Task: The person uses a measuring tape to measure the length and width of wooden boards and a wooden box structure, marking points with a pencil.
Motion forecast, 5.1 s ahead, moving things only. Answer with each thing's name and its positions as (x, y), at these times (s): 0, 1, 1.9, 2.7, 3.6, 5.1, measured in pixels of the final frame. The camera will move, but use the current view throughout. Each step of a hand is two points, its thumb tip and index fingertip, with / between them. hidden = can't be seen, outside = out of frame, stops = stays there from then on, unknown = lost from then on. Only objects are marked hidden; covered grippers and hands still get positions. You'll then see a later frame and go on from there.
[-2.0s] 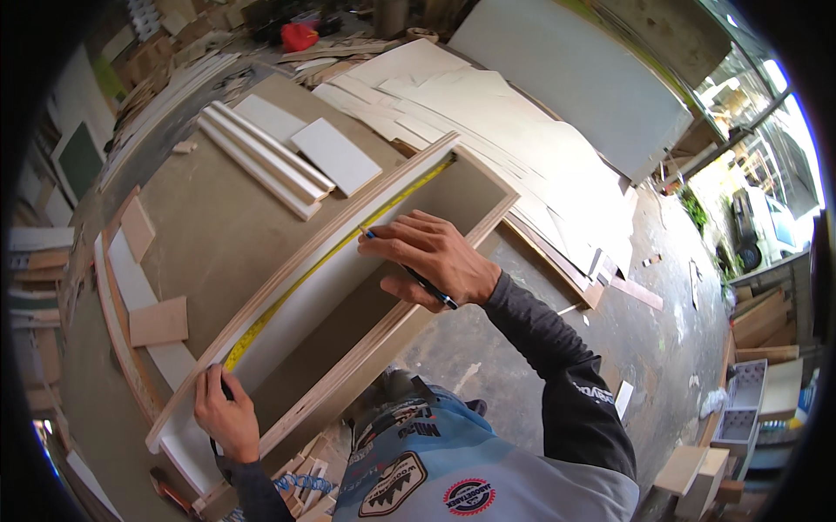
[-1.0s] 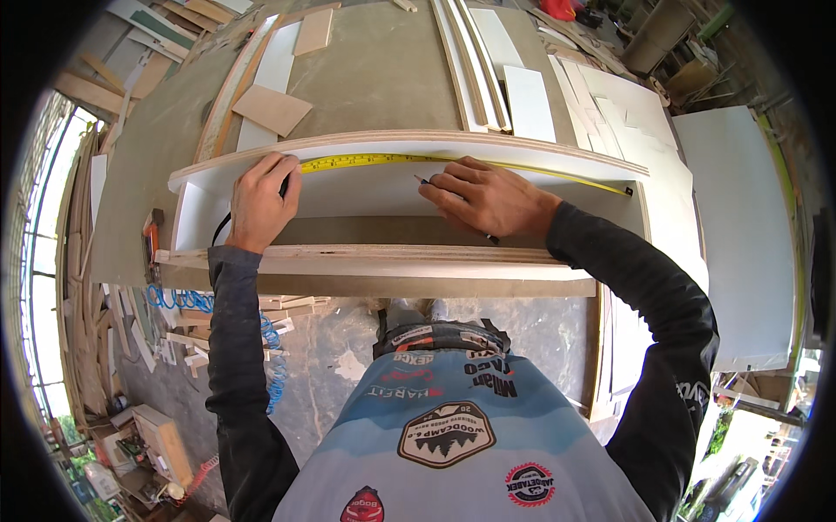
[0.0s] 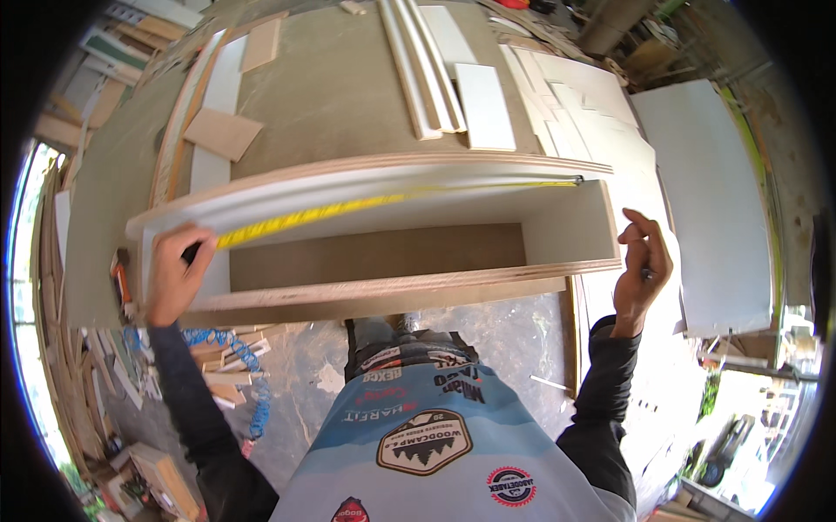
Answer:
yellow and black tape measure: (196, 251) (203, 280) (237, 325) stops
dark blue marking pencil: (540, 256) (623, 305) (656, 299) (661, 306) stops
left hand: (210, 242)/(206, 243) (214, 303)/(212, 305) (234, 319)/(232, 316) stops
right hand: (637, 232)/(626, 215) (613, 292)/(602, 249) (641, 285)/(637, 269) (643, 288)/(642, 275) stops

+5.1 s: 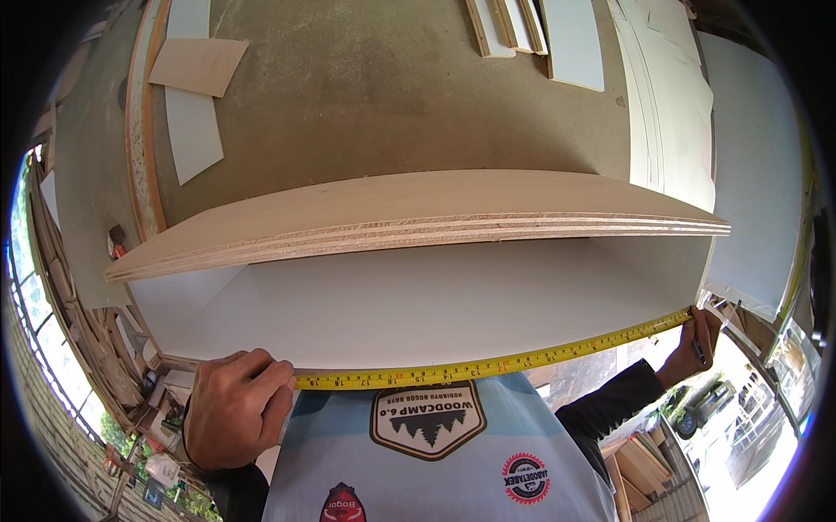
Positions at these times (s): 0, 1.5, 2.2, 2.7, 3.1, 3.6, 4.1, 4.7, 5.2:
yellow and black tape measure: (290, 381) (290, 376) (239, 353) (245, 321) (245, 311) (257, 384) (244, 380) (251, 379) (246, 371)
dark blue marking pencil: (698, 346) (697, 346) (697, 282) (698, 254) (700, 256) (691, 333) (689, 332) (682, 333) (681, 330)
left hand: (287, 386)/(284, 381) (285, 380)/(282, 376) (228, 283)/(229, 275) (243, 263)/(242, 253) (251, 262)/(252, 251) (272, 364)/(271, 360) (259, 359)/(259, 355) (261, 357)/(261, 353) (260, 351)/(258, 342)
right hand: (688, 319)/(696, 306) (686, 317)/(695, 304) (697, 252)/(705, 245) (695, 233)/(703, 229) (699, 237)/(705, 233) (684, 305)/(688, 302) (685, 303)/(689, 298) (678, 299)/(684, 299) (678, 299)/(683, 298)

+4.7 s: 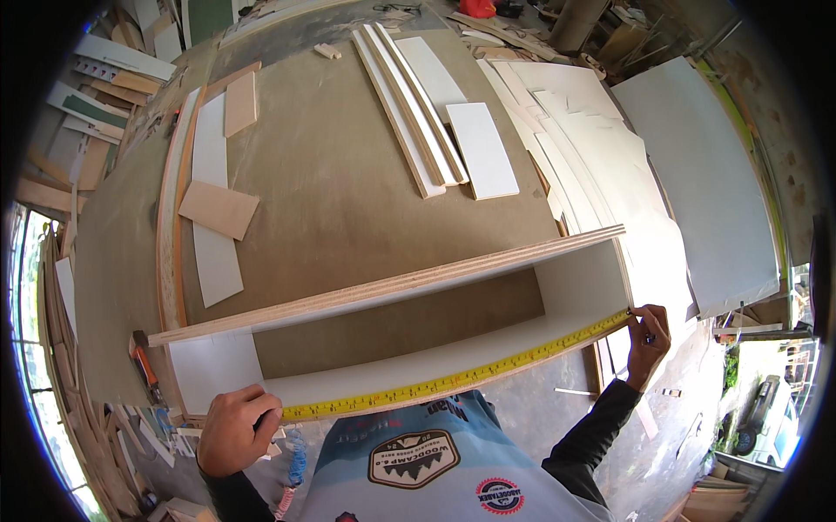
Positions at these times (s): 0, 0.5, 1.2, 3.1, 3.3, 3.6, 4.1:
yellow and black tape measure: (264, 419) (261, 414) (264, 414) (391, 423) (415, 423) (399, 410) (304, 359)
dark blue marking pencil: (648, 338) (647, 337) (645, 336) (507, 397) (462, 431) (507, 395) (530, 289)
left hand: (274, 413)/(274, 411) (273, 407)/(272, 402) (278, 406)/(277, 403) (407, 404)/(406, 401) (396, 402)/(402, 392) (360, 386)/(370, 374) (272, 340)/(276, 335)
right hand: (630, 314)/(633, 310) (630, 315)/(633, 310) (628, 314)/(632, 309) (471, 391)/(476, 343) (426, 435)/(414, 379) (469, 374)/(474, 336) (524, 294)/(528, 286)

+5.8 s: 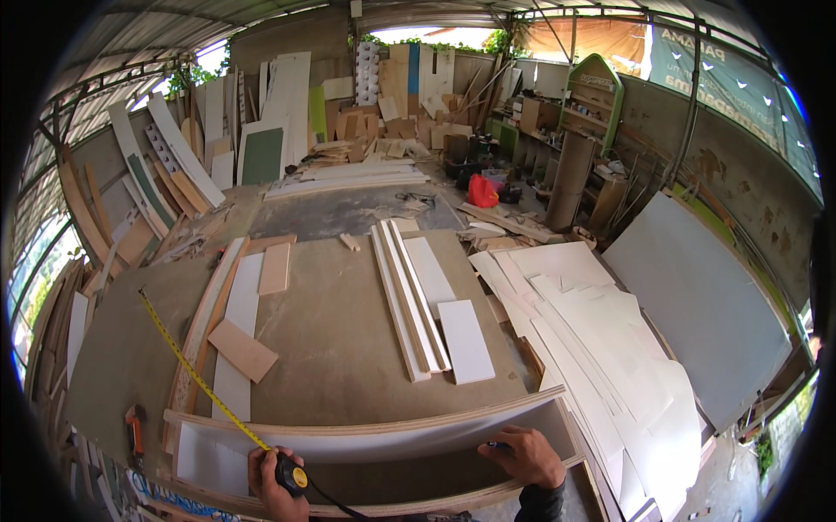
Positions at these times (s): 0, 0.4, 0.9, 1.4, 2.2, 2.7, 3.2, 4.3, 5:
yellow and black tape measure: (291, 475) (291, 475) (291, 476) (291, 475) (292, 474) (292, 474) (289, 474) (302, 477) (308, 481)
dark blue marking pencil: (496, 446) (497, 445) (498, 445) (498, 445) (497, 446) (495, 446) (495, 447) (506, 436) (526, 435)
right hand: (484, 450)/(488, 443) (485, 451)/(490, 444) (484, 450)/(490, 444) (484, 451)/(489, 444) (483, 452)/(486, 444) (482, 451)/(486, 445) (481, 453)/(486, 445) (493, 440)/(501, 437) (513, 430)/(515, 420)

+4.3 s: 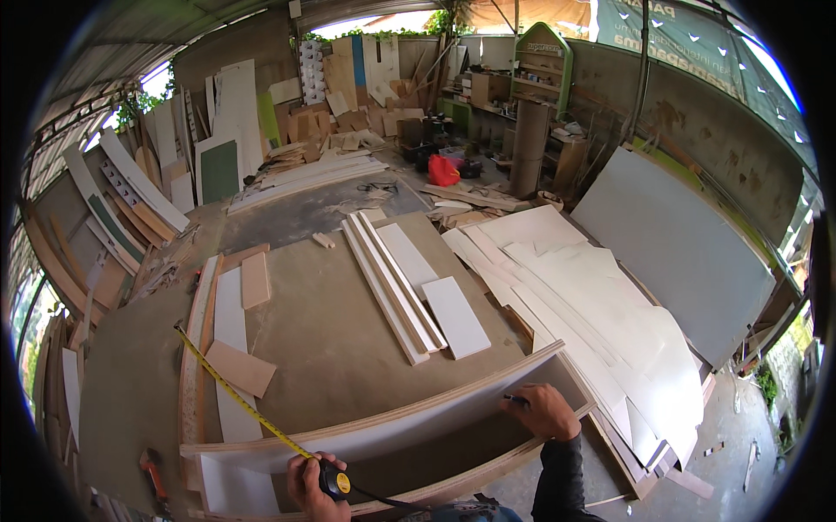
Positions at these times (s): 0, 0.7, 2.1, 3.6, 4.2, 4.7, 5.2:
yellow and black tape measure: (333, 480) (340, 482) (280, 462) stops
dark blue marking pencil: (516, 399) (536, 394) (532, 391) (433, 447) stops
left hand: (328, 467)/(317, 455) (340, 462)/(343, 463) (280, 460)/(281, 456) (288, 454)/(288, 451) stops
right hand: (505, 405)/(512, 401) (523, 392)/(523, 381) (540, 386)/(525, 374) (425, 447)/(409, 441) (425, 448)/(400, 435) stops

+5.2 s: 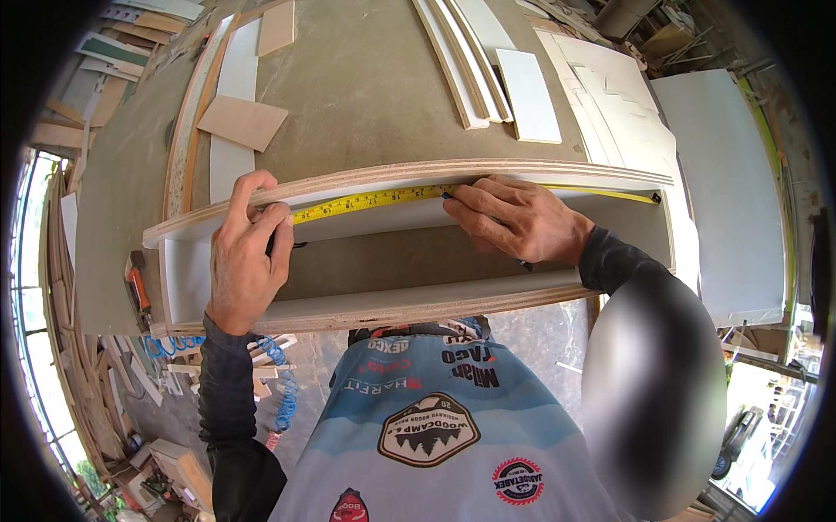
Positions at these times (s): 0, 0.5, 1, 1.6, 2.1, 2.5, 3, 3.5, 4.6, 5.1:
yellow and black tape measure: (276, 235) (273, 235) (274, 235) (275, 235) (276, 234) (275, 236) (274, 234) (262, 254) (295, 387) (422, 443)
dark blue marking pencil: (489, 232) (486, 232) (484, 231) (484, 231) (485, 230) (494, 232) (544, 268) (673, 255) (543, 257) (437, 222)
left hand: (281, 222)/(283, 218) (282, 222)/(282, 217) (280, 223)/(282, 217) (280, 223)/(282, 217) (281, 223)/(282, 219) (284, 221)/(281, 219) (285, 220)/(282, 218) (268, 241)/(271, 235) (290, 373)/(295, 366) (415, 440)/(416, 429)
right hand: (475, 235)/(452, 204) (472, 230)/(451, 202) (471, 230)/(451, 204) (472, 227)/(449, 204) (472, 225)/(451, 203) (477, 227)/(459, 207) (503, 247)/(490, 217) (677, 231)/(658, 199) (523, 266)/(497, 240) (438, 247)/(441, 216)

